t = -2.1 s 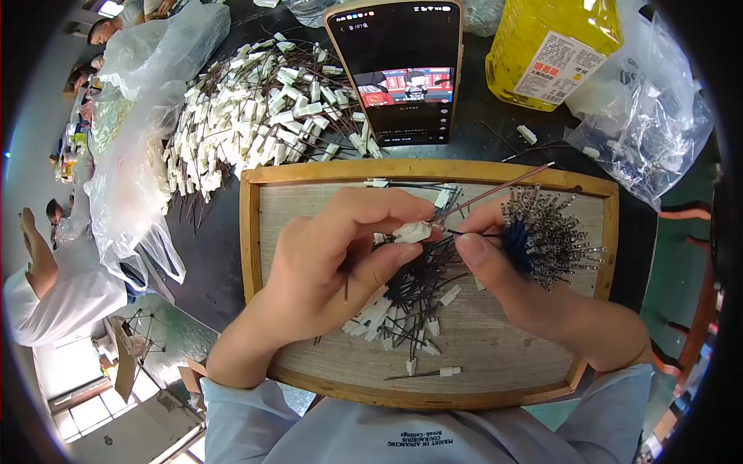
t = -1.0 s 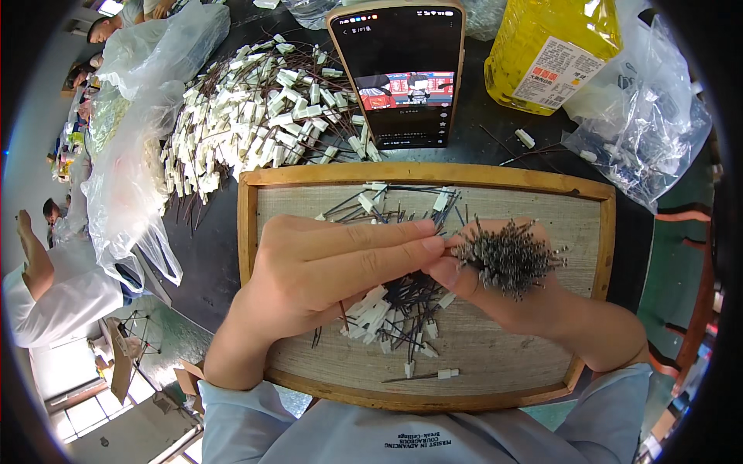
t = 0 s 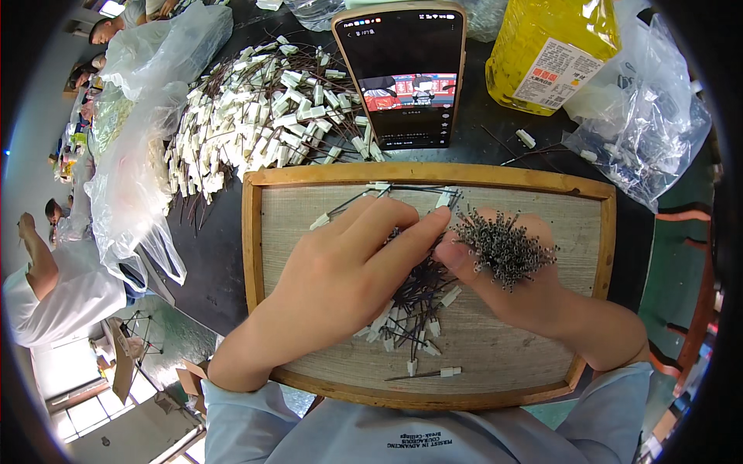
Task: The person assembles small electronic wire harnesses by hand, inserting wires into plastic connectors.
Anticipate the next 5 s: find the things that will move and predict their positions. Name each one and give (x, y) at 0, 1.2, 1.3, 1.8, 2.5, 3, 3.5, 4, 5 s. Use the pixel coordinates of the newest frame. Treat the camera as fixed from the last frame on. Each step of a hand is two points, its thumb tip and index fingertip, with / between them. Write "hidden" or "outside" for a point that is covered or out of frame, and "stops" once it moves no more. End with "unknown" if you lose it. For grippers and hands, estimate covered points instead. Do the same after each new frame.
bundle of blue wires with metal terminals: (503, 248) (527, 238) (525, 239) (532, 217) (507, 216) (512, 204) hidden hidden (461, 300)
white connector with brown wire: hidden (404, 223) (404, 225) (416, 234) hidden hidden hidden hidden hidden
left hand: (394, 264)/(434, 218) (379, 223)/(403, 190) (384, 227)/(406, 200) (391, 247)/(395, 226) (393, 247)/(406, 223) (433, 300)/(451, 229) (496, 341)/(460, 336) (480, 301)/(441, 326) (295, 149)/(245, 148)
right hand: (444, 267)/(441, 238) (460, 256)/(461, 250) (457, 254)/(461, 250) (458, 236)/(457, 231) (457, 231)/(443, 244) (478, 242)/(445, 237) (456, 381)/(430, 372) (444, 263)/(424, 294) (431, 328)/(419, 369)

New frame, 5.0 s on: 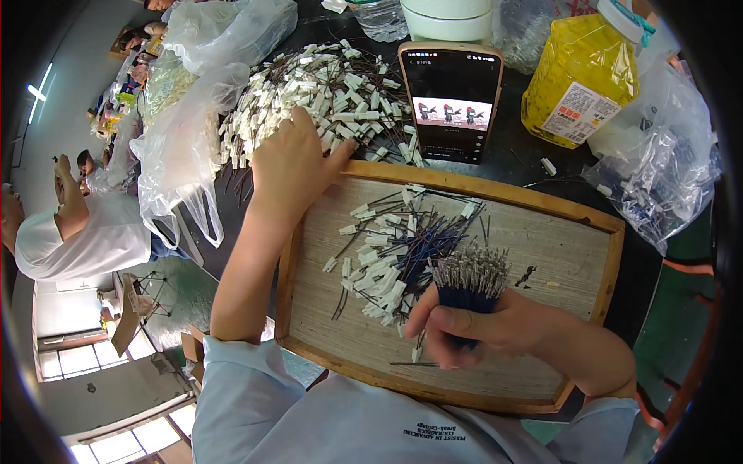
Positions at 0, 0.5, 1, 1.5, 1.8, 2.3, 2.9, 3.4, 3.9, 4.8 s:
bundle of blue wires with metal terminals: (468, 288) (466, 273) (482, 276) (470, 251) (499, 258) (478, 249) (512, 259) (528, 285) (508, 292) (533, 255)
small bunch of white connectors with brown wires: hidden hidden hidden (238, 159) (193, 148) (210, 134) (313, 172) (395, 181) (428, 226) (390, 203)
left hand: (346, 144)/(301, 135) (313, 129)/(301, 121) (289, 134)/(277, 132) (243, 159)/(255, 162) (206, 143)/(220, 142) (220, 134)/(224, 135) (313, 132)/(345, 146) (413, 168)/(427, 182) (451, 236)/(448, 208) (402, 203)/(417, 203)
right hand: (439, 304)/(423, 344) (433, 313)/(452, 322) (455, 287)/(422, 313) (448, 263)/(435, 291) (468, 268)/(431, 288) (451, 267)/(432, 276) (452, 278)/(458, 272) (461, 283)/(470, 269) (453, 301)/(453, 262) (469, 259)/(472, 247)

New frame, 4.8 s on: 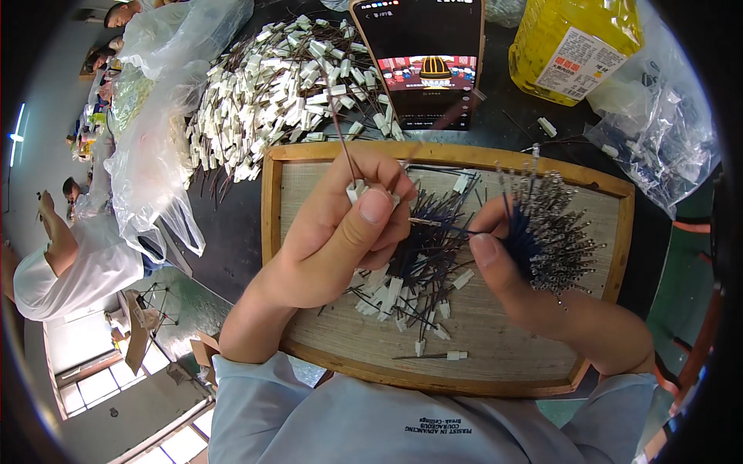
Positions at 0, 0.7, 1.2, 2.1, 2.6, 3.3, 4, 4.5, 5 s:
bundle of blue wires with metal terminals: (543, 235) (537, 211) (522, 195) (519, 202) (506, 208) (551, 217) (506, 201) (544, 212) (518, 210)
small bunch of white connectors with brown wires: (362, 191) (400, 251) (415, 252) (355, 219) (321, 154) (413, 218) hidden hidden (354, 183)
left hand: (376, 190)/(398, 185) (421, 231)/(432, 208) (431, 238)/(443, 211) (377, 201)/(395, 180) (344, 159)/(352, 112) (408, 228)/(435, 140) (412, 231)/(449, 170) (314, 149)/(335, 140) (332, 136)/(376, 151)
right hand: (468, 246)/(470, 231) (460, 246)/(459, 235) (463, 234)/(458, 231) (465, 213)/(465, 211) (458, 236)/(462, 210) (472, 234)/(474, 234) (463, 232)/(453, 227) (466, 234)/(460, 221) (470, 229)/(459, 217)

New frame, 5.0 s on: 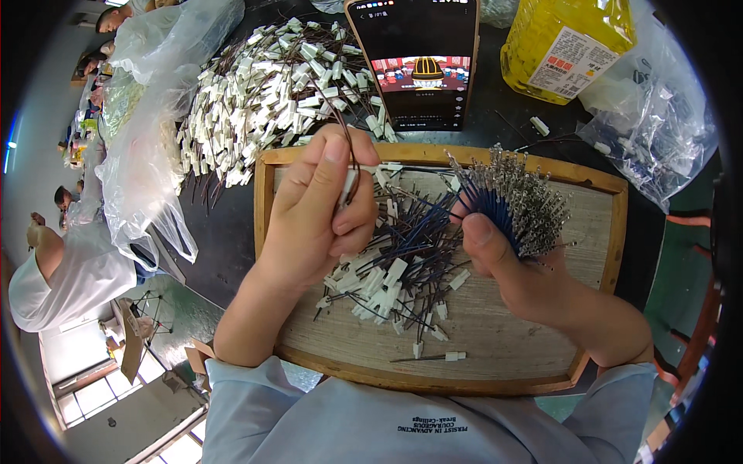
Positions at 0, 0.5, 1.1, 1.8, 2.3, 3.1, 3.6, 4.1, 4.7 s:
bundle of blue wires with metal terminals: (513, 209) (544, 236) (536, 237) (516, 246) (534, 214) (538, 217) (550, 231) (523, 240) (507, 238)
small bunch of white connectors with brown wires: (348, 186) (389, 212) (397, 224) hidden hidden hidden (395, 216) (423, 246) hidden
left hand: (326, 138)/(370, 153) (378, 201)/(391, 196) (389, 206)/(394, 202) (436, 256)/(425, 235) (394, 221)/(390, 202) (360, 207)/(393, 152) (396, 224)/(351, 112) (405, 253)/(429, 169) (245, 160)/(248, 148)
right hand: (466, 229)/(454, 217) (458, 247)/(463, 234) (453, 261)/(459, 247) (447, 261)/(441, 241) (457, 232)/(455, 220) (471, 230)/(470, 224) (462, 250)/(463, 225) (442, 272)/(440, 253) (445, 277)/(461, 271)

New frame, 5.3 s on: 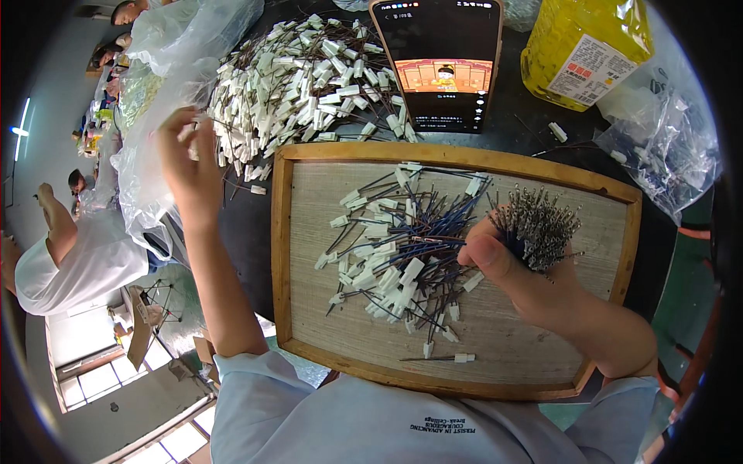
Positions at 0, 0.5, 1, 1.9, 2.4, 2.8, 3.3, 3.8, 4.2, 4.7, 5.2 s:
bundle of blue wires with metal terminals: (534, 230) (557, 223) (560, 220) (558, 217) (536, 213) (505, 249) (509, 294) (510, 288) (511, 282) (513, 276) (541, 227)
white connector with brown wire: (200, 119) (418, 213) (419, 222) (427, 221) (445, 237) hidden hidden hidden hidden hidden hidden
left hand: (205, 123)/(197, 114) (389, 229)/(387, 201) (401, 240)/(402, 215) (403, 235)/(404, 223) (413, 249)/(424, 240) (413, 288)/(404, 218) (477, 281)/(460, 282) (546, 297)/(504, 300) (507, 293)/(472, 309) (283, 157)/(258, 162) (244, 214)/(234, 200)
right hand: (469, 249)/(468, 254) (480, 245)/(471, 249) (479, 244)/(471, 244) (481, 251)/(474, 251) (476, 238)/(469, 236) (460, 276)/(467, 274) (459, 330)/(435, 297) (476, 221)/(463, 272) (480, 362)/(445, 342) (484, 309)/(487, 339) (512, 245)/(490, 292)

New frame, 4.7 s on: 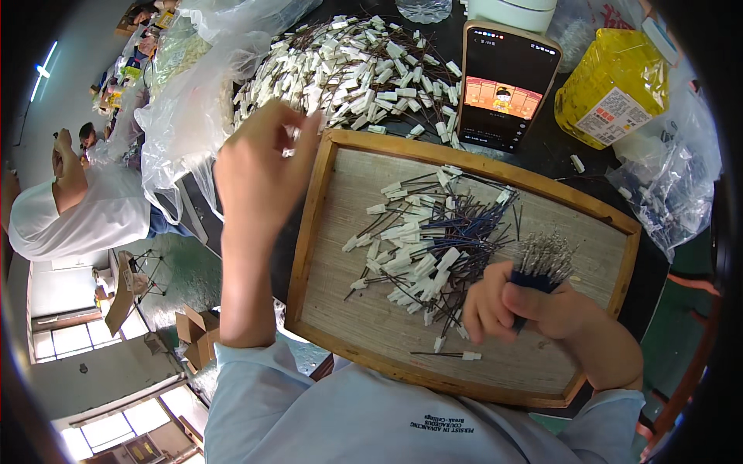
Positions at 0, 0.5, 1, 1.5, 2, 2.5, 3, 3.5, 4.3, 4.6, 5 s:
bundle of blue wires with metal terminals: (540, 267) (564, 230) (554, 236) (553, 221) (554, 238) (554, 234) (551, 230) stops
handful of white connectors with brown wires: hidden hidden hidden hidden (275, 124) (296, 132) (257, 180) (278, 159) (286, 146) (302, 147) (300, 153)
left hand: (341, 135)/(311, 136) (271, 189)/(264, 174) (306, 147)/(292, 138) (283, 169)/(279, 154) (285, 132)/(285, 134) (308, 147)/(292, 143) (241, 153)/(262, 157) (282, 151)/(277, 162) (297, 148)/(301, 147) (312, 154)/(312, 143) (307, 165)/(290, 164)
right hand: (517, 291)/(511, 324) (540, 242)/(517, 282) (538, 262)/(493, 283) (530, 232)/(515, 273) (534, 243)/(529, 291) (528, 236)/(532, 285) (524, 234)/(528, 283) (525, 232)/(531, 278) (529, 235)/(533, 275) (524, 235)/(532, 276) (522, 233)/(530, 275)

